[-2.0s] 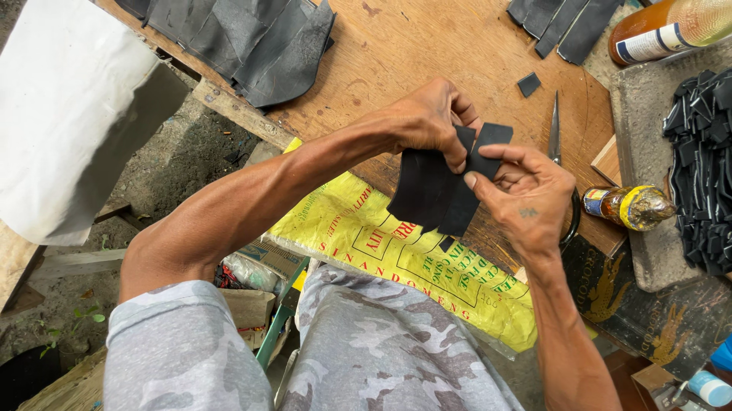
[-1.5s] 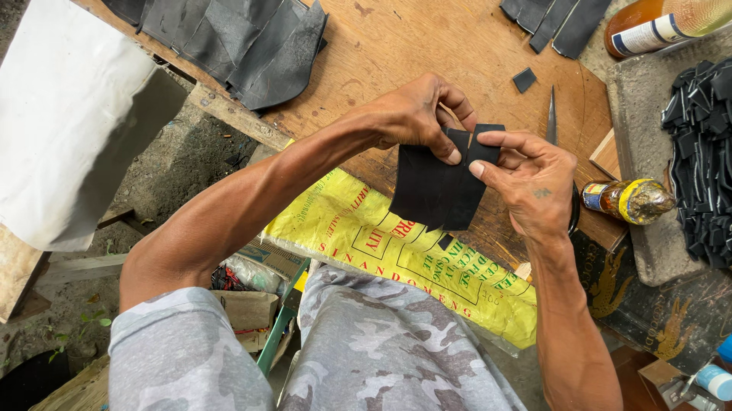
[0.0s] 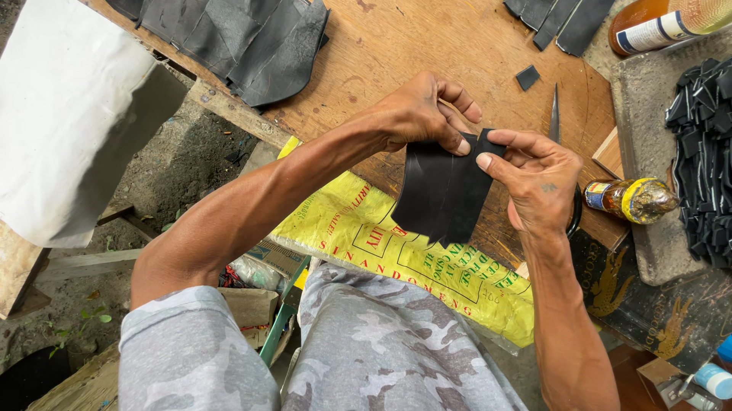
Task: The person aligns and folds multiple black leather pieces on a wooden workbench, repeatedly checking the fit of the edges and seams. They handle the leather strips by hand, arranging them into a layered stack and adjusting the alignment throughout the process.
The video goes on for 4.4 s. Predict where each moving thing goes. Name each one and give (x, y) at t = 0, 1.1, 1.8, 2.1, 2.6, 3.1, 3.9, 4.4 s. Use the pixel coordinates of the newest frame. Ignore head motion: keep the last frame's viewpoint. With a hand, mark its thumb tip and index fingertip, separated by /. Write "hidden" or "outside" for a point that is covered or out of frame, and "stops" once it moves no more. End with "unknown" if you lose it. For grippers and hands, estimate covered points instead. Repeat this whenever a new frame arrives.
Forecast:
large black leather patchwork panel: (444, 190) (445, 183) (445, 178) (448, 181) (449, 171) (464, 168) (456, 164) (465, 116)
left hand: (460, 150)/(472, 119) (466, 136)/(477, 108) (465, 138)/(477, 113) (468, 139)/(483, 105) (469, 146)/(477, 108) (478, 147)/(473, 119) (469, 138)/(460, 109) (455, 129)/(451, 116)
right hand: (483, 160)/(494, 136) (485, 152)/(500, 129) (483, 155)/(499, 130) (486, 155)/(499, 130) (487, 140)/(521, 108) (516, 128)/(530, 101) (477, 138)/(476, 137) (462, 164)/(460, 171)

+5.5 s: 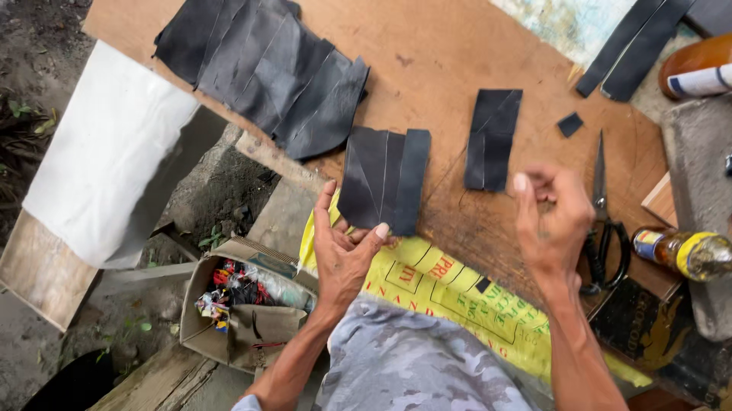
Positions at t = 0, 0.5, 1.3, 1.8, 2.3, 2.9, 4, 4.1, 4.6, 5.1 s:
large black leather patchwork panel: (384, 180) (395, 195) (382, 210) (463, 162) (463, 164) (463, 167) stops
small black leather panel with textured corner: (493, 139) (498, 163) (514, 194) (543, 184) (539, 185) stops
left hand: (383, 232)/(344, 187) (385, 247)/(372, 221) (380, 254)/(377, 231) (470, 216)/(467, 187) (471, 218)/(466, 185) (472, 220)/(466, 188) (476, 218)/(465, 187) (476, 219)/(465, 187) (474, 215)/(464, 188) (473, 211)/(461, 187)
right hand: (511, 185)/(527, 174) (484, 180)/(497, 167) (488, 223)/(500, 201) (505, 218)/(521, 188) (500, 221)/(518, 189) (503, 218)/(516, 192) (495, 223)/(516, 192) stops

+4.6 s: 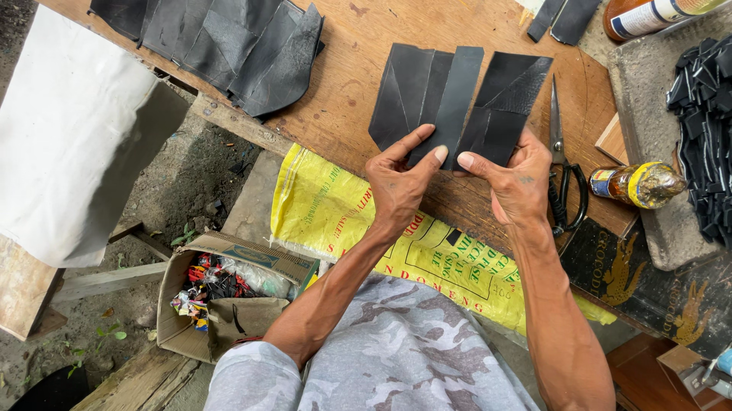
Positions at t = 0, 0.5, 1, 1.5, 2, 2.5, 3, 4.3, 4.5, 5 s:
large black leather patchwork panel: (424, 104) (422, 105) (421, 103) (435, 123) (428, 148) (413, 163) (411, 164) stops
small black leather panel with textured corner: (503, 111) (505, 110) (503, 110) (515, 108) (518, 130) (491, 143) (495, 148) (491, 150) stops
left hand: (443, 153)/(431, 126) (441, 148)/(427, 125) (441, 148)/(428, 125) (430, 194)/(418, 148) (454, 144)/(484, 86) (441, 154)/(474, 134) (440, 155)/(465, 132) (442, 161)/(464, 133) (442, 161)/(463, 136) (439, 165)/(460, 140)
right hand: (462, 156)/(478, 123) (462, 155)/(481, 122) (459, 154)/(482, 122) (474, 158)/(508, 118) (485, 182)/(516, 131) (475, 187)/(507, 140) (464, 186)/(475, 151) (462, 188)/(472, 156) (468, 183)/(473, 155) (466, 183)/(474, 156)

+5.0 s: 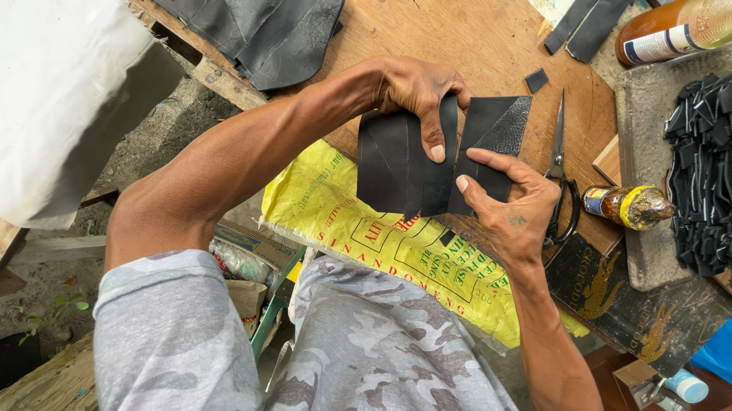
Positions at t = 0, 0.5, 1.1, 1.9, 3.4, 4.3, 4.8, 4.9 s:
large black leather patchwork panel: (405, 160) (406, 162) (402, 169) (407, 169) (407, 170) (409, 171) stops
small black leather panel with textured corner: (489, 153) (488, 154) (481, 170) (484, 174) (478, 183) (476, 185) stops
left hand: (436, 159)/(460, 137) (438, 160)/(463, 139) (436, 170)/(470, 152) (441, 169)/(470, 148) (437, 169)/(470, 144) (446, 157)/(476, 131) stops
right hand: (461, 181)/(472, 155) (458, 182)/(468, 154) (451, 187)/(468, 150) (457, 178)/(471, 146) (457, 172)/(468, 153) (467, 170)/(483, 143) stops

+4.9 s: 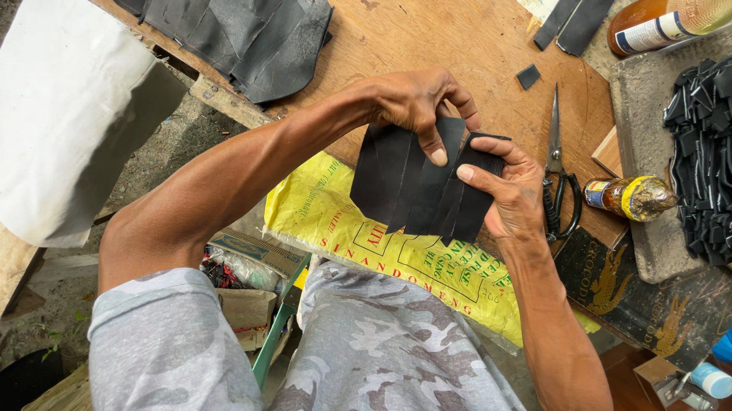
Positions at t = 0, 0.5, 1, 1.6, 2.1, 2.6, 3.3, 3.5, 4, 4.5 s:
large black leather patchwork panel: (404, 178) (406, 176) (410, 171) (404, 178) (408, 174) (410, 175) (412, 175) (412, 177) (422, 175) (418, 173)
left hand: (437, 165)/(471, 133) (437, 166)/(471, 135) (438, 159)/(467, 128) (434, 162)/(463, 131) (443, 152)/(466, 122) (442, 154)/(466, 122) (448, 148)/(465, 120) (446, 148)/(463, 120) (449, 149)/(463, 117) (449, 156)/(470, 117)
right hand: (463, 171)/(477, 143) (461, 167)/(475, 141) (459, 163)/(471, 141) (455, 168)/(466, 144) (464, 164)/(474, 142) (462, 161)/(476, 135) (468, 155)/(477, 139) (467, 155)/(475, 141) (484, 152)/(481, 140) (476, 150)/(474, 143)

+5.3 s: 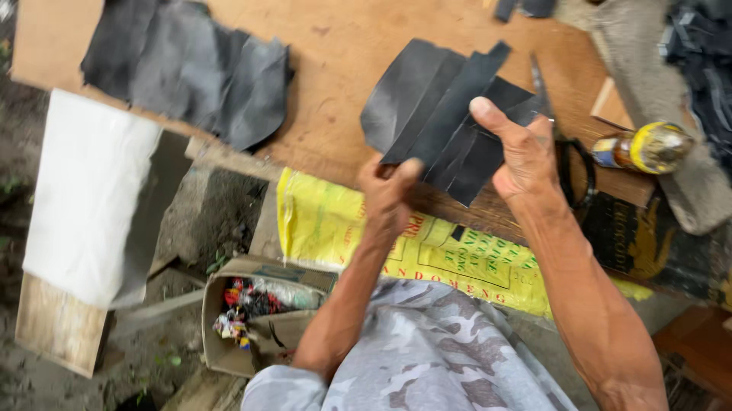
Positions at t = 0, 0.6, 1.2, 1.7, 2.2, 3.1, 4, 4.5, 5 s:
large black leather patchwork panel: (432, 112) (429, 111) (437, 111) (425, 112) (404, 111) (355, 122) (371, 131) (386, 125) (386, 121)
small black leather panel with textured corner: (488, 140) (492, 138) (500, 135) (488, 128) (466, 114) (404, 141) (420, 133) (436, 132) (435, 129)
narrow black leather strip: (506, 9) (506, 9) (506, 9) (506, 9) (506, 9) (506, 9) (483, 119) (472, 128) (469, 126)
left hand: (418, 165)/(408, 139) (448, 136)/(433, 124) (440, 145)/(423, 127) (436, 140)/(414, 121) (410, 134)/(389, 118) (384, 193)/(355, 167) (428, 173)/(408, 140) (432, 180)/(417, 136) (434, 183)/(414, 134)
right hand: (477, 118)/(486, 88) (461, 130)/(487, 87) (460, 142)/(486, 91) (448, 153)/(456, 121) (451, 167)/(456, 121) (486, 150)/(490, 149) (474, 162)/(478, 144) (460, 175)/(466, 151) (459, 172)/(463, 149)

